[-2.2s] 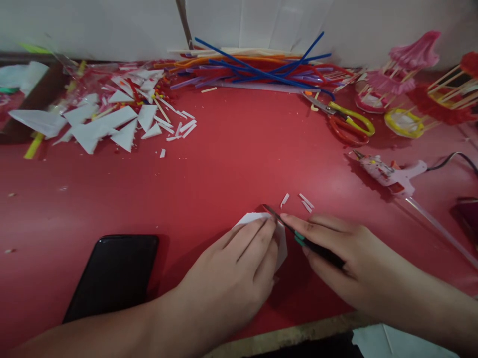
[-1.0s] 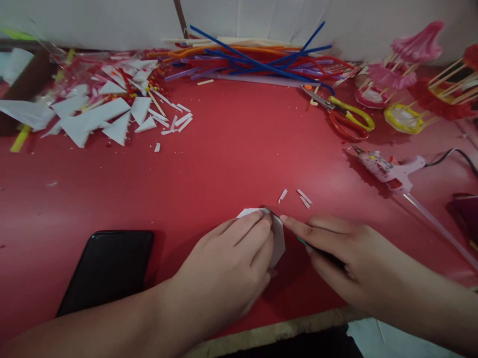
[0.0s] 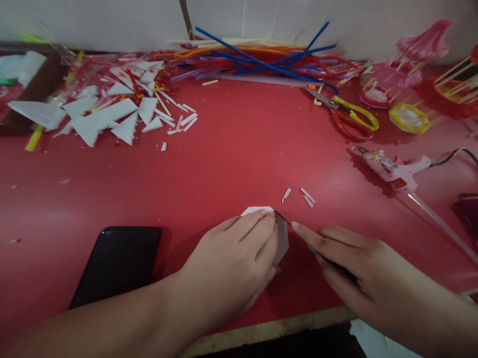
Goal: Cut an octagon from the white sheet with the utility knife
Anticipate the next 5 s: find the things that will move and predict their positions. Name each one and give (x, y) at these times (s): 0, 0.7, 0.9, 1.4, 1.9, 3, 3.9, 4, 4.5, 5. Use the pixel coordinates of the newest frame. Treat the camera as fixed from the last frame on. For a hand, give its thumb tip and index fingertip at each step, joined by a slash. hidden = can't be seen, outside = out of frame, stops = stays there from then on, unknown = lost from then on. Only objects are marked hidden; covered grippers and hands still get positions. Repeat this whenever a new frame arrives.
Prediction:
white foam octagon: (279, 237) (279, 237) (279, 238) (265, 249) (265, 249) (265, 249) (265, 249) (269, 251) (241, 213) (217, 179)
black and teal utility knife: (323, 257) (338, 277) (343, 271) (347, 159) (346, 173) (356, 163) (351, 166) stops
left hand: (275, 259)/(281, 226) (279, 259)/(283, 224) (284, 267)/(283, 229) (288, 215)/(300, 204) (288, 217)/(288, 213) (295, 182)/(290, 184) (280, 240)/(281, 193) (271, 261)/(287, 213) (247, 207)/(254, 177) (293, 273)/(288, 210)
right hand: (327, 257)/(287, 228) (343, 279)/(306, 237) (347, 273)/(313, 233) (339, 150)/(340, 108) (334, 161)/(338, 123) (346, 154)/(357, 113) (339, 157)/(346, 117) stops

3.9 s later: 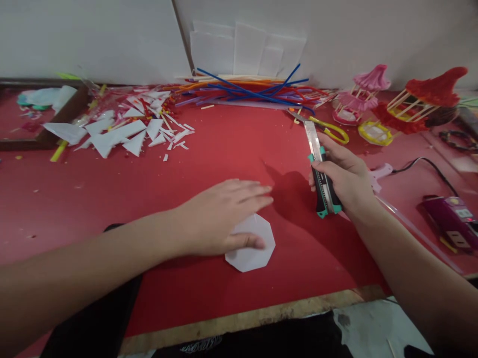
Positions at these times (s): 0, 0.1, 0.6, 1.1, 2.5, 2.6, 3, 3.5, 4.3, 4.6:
white foam octagon: (250, 244) (251, 244) (228, 212) (209, 184) (212, 187) (209, 184) (231, 187) (247, 193) (260, 184) (258, 178)
black and teal utility knife: (320, 172) (320, 173) (320, 173) (321, 175) (330, 175) (329, 176) (319, 175) (314, 168) (313, 159) (313, 159)
left hand: (261, 235)/(265, 197) (254, 256)/(271, 215) (234, 207)/(242, 183) (273, 266)/(271, 211) (221, 211)/(227, 165) (219, 211)/(220, 161) (243, 213)/(232, 161) (246, 182)/(249, 164) (261, 224)/(249, 153) (259, 213)/(251, 154)
right hand: (311, 165)/(314, 134) (312, 165)/(315, 133) (311, 165)/(314, 134) (311, 166)/(314, 134) (323, 159)/(318, 160) (320, 160)/(317, 164) (309, 165)/(308, 161) (303, 174)/(309, 145) (269, 218)/(281, 157) (277, 202)/(292, 147)

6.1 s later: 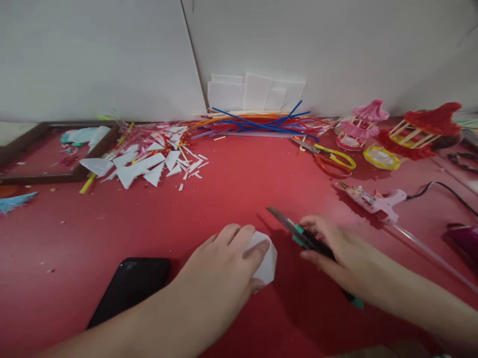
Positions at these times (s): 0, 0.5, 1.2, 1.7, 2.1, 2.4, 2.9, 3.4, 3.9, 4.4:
white foam octagon: (261, 258) (267, 261) (269, 265) (269, 267) (268, 268) (258, 227) stops
black and teal utility knife: (317, 248) (312, 271) (312, 272) (322, 282) (336, 277) (331, 255) (314, 257) (331, 155) (299, 164) (309, 166)
left hand: (250, 275)/(266, 247) (269, 279)/(270, 256) (273, 305)/(273, 255) (274, 304)/(273, 254) (267, 299)/(270, 255) (286, 313)/(260, 226) (254, 228)/(256, 226) (206, 182)/(208, 163) (262, 306)/(280, 244) (272, 262)/(277, 224)
right hand: (310, 246)/(300, 227) (313, 271)/(280, 245) (308, 272)/(272, 248) (329, 286)/(284, 259) (342, 282)/(300, 248) (331, 262)/(299, 232) (316, 263)/(281, 235) (324, 148)/(312, 134) (290, 168)/(279, 161) (305, 142)/(305, 133)

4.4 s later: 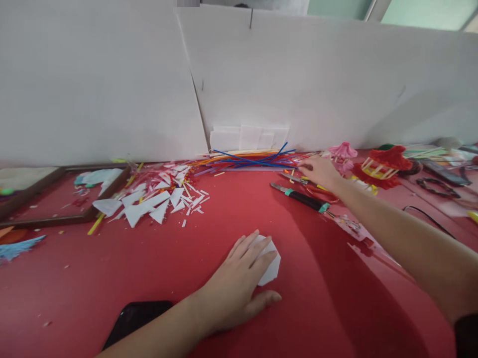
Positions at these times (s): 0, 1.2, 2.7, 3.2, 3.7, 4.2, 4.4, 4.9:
clear plastic chopstick wrappers: hidden hidden (240, 195) (248, 196) (246, 205) (246, 211) hidden hidden
left hand: (275, 298)/(277, 256) (269, 290)/(275, 252) (249, 148)/(253, 148) (250, 152)/(257, 154) (251, 155)/(258, 160) (251, 161)/(260, 167) (254, 165)/(259, 166) (253, 183)/(251, 174)

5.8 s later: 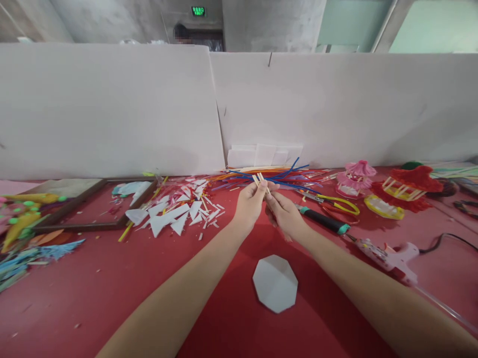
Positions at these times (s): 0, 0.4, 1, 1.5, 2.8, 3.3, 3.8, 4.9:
bunch of wooden chopsticks: (266, 193) (260, 197) (249, 191) (212, 186) (253, 193) (269, 199) (277, 197) hidden
clear plastic chopstick wrappers: (281, 227) (280, 225) (280, 223) (272, 178) hidden (209, 160) (181, 144) hidden
left hand: (267, 180)/(267, 176) (257, 179)/(257, 178) (229, 166)/(231, 167) (192, 157)/(195, 159) unknown

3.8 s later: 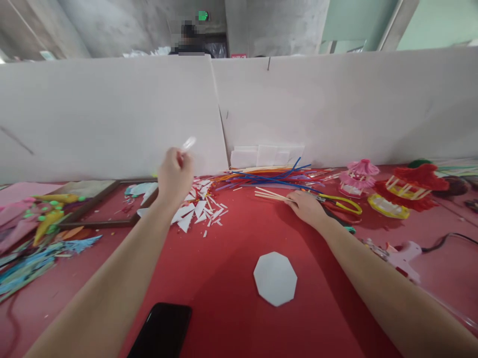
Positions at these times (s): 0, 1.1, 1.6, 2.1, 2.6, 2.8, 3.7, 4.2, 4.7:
bunch of wooden chopsticks: (275, 196) hidden (271, 206) stops
clear plastic chopstick wrappers: (186, 147) hidden hidden (172, 226) stops
single wooden chopstick: hidden hidden hidden hidden (263, 200) (265, 200) (245, 208) stops
single wooden chopstick: hidden (271, 212) (271, 212) (271, 212) (271, 212) (271, 212) (268, 208) (260, 233) (252, 227)

